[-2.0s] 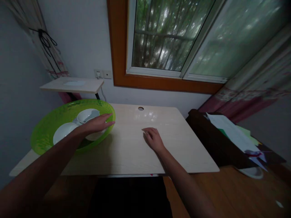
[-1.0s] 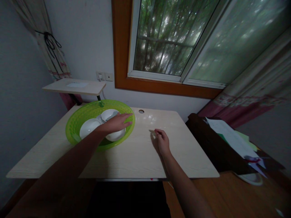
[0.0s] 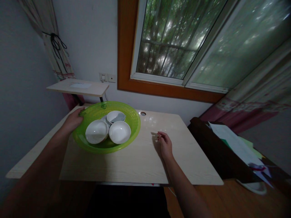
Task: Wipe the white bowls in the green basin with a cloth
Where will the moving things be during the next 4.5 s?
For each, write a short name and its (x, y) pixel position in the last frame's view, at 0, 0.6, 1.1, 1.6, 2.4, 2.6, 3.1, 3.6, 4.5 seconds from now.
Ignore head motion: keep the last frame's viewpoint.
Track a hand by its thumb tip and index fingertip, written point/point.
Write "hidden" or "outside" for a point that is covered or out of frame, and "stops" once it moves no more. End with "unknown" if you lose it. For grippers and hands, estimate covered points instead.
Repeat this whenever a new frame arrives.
green plastic basin: (106, 127) (125, 130) (127, 131) stops
grey cloth: (120, 117) (120, 117) (133, 121) (133, 121) (136, 115) (138, 113) (141, 112) (142, 111) (148, 118)
white bowl: (96, 131) (96, 131) (96, 131) (113, 131) (114, 131) (113, 132) (113, 132) (117, 133) (117, 133)
left hand: (86, 118)/(86, 108) (102, 118)/(107, 109) (123, 120)/(125, 121) (121, 127)/(119, 128) (123, 125)/(120, 126) (123, 126)/(119, 127) (122, 128)/(121, 127) (122, 121)/(123, 122) (112, 110)/(112, 109)
right hand: (159, 135)/(158, 133) (142, 117)/(138, 117) (134, 125)/(132, 122) (136, 124)/(137, 122) (141, 112)/(142, 111) (144, 108)/(145, 109) (145, 106)/(147, 108) (146, 106)/(148, 108) (150, 115)/(150, 117)

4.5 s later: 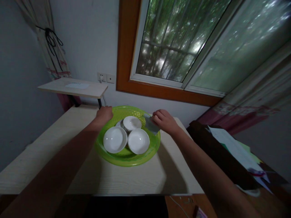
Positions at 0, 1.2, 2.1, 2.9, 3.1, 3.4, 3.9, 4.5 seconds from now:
grey cloth: (151, 124) (144, 125) (158, 121) (149, 120) (148, 121) (142, 126) (138, 128) (145, 121)
left hand: (111, 113)/(111, 111) (110, 114)/(112, 110) (112, 115)/(113, 112) (141, 120)/(142, 115) (140, 120)/(139, 117) (142, 116)/(140, 114) (140, 116)/(139, 112) (135, 115)/(134, 115)
right hand: (152, 119)/(152, 121) (148, 123)/(147, 123) (156, 114)/(160, 111) (150, 113)/(151, 111) (152, 115)/(153, 113) (153, 112)/(149, 111) (142, 126)/(144, 124) (147, 113)/(150, 113)

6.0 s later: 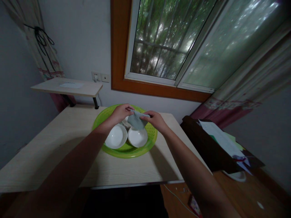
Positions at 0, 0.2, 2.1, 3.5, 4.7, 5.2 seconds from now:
grey cloth: (137, 121) (140, 119) (150, 123) (152, 126) (153, 126) (149, 119)
left hand: (133, 113)/(134, 111) (135, 113)/(135, 109) (103, 124)/(106, 115) (105, 122)/(105, 113) stops
right hand: (140, 117)/(141, 115) (144, 115)/(146, 115) (148, 128)/(148, 118) (154, 134)/(148, 132) (152, 127)/(150, 128) (148, 119)/(147, 121)

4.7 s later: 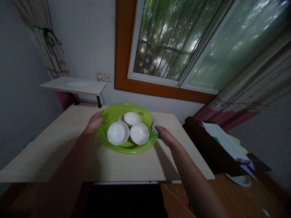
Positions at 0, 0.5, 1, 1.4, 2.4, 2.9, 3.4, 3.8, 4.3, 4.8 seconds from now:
green plastic basin: (128, 128) (128, 129) (128, 128) (129, 128) (129, 127) (130, 123) stops
grey cloth: (155, 126) (151, 118) (154, 124) (154, 126) (155, 127) (152, 116) (151, 118) (154, 125) (151, 116) (154, 128)
right hand: (154, 126)/(151, 127) (149, 119)/(149, 121) (152, 126)/(150, 125) (152, 125)/(150, 125) (152, 125)/(150, 124) (149, 116)/(151, 111) (151, 120)/(150, 122) (155, 128)/(151, 130) (151, 118)/(149, 121) (151, 130)/(150, 135)

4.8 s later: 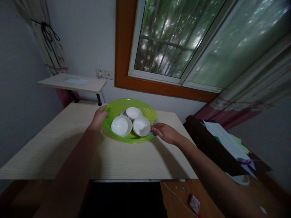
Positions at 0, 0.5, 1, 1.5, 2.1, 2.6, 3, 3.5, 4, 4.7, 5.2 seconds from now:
grey cloth: (155, 127) (152, 117) (155, 126) (155, 126) (155, 126) (154, 123) (154, 118) (154, 118) (156, 123) (156, 118) (151, 131)
left hand: (109, 114)/(111, 107) (109, 115)/(112, 107) (110, 114)/(110, 107) (109, 116)/(111, 108) (110, 115)/(110, 107) (110, 117)/(108, 108) (111, 122)/(105, 111) (112, 112)/(113, 107) (113, 115)/(111, 106) (113, 117)/(111, 107) unknown
right hand: (152, 129)/(151, 134) (150, 120)/(149, 121) (152, 128)/(151, 134) unknown

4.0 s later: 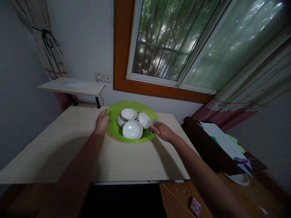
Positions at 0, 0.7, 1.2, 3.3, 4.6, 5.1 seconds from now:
grey cloth: (154, 125) (154, 120) (149, 132) (154, 115) (153, 116) (154, 121)
right hand: (149, 127)/(150, 133) (148, 122)/(152, 128) (145, 131)/(152, 139) (152, 119)/(151, 123) (150, 120)/(152, 125) (150, 124)/(154, 129)

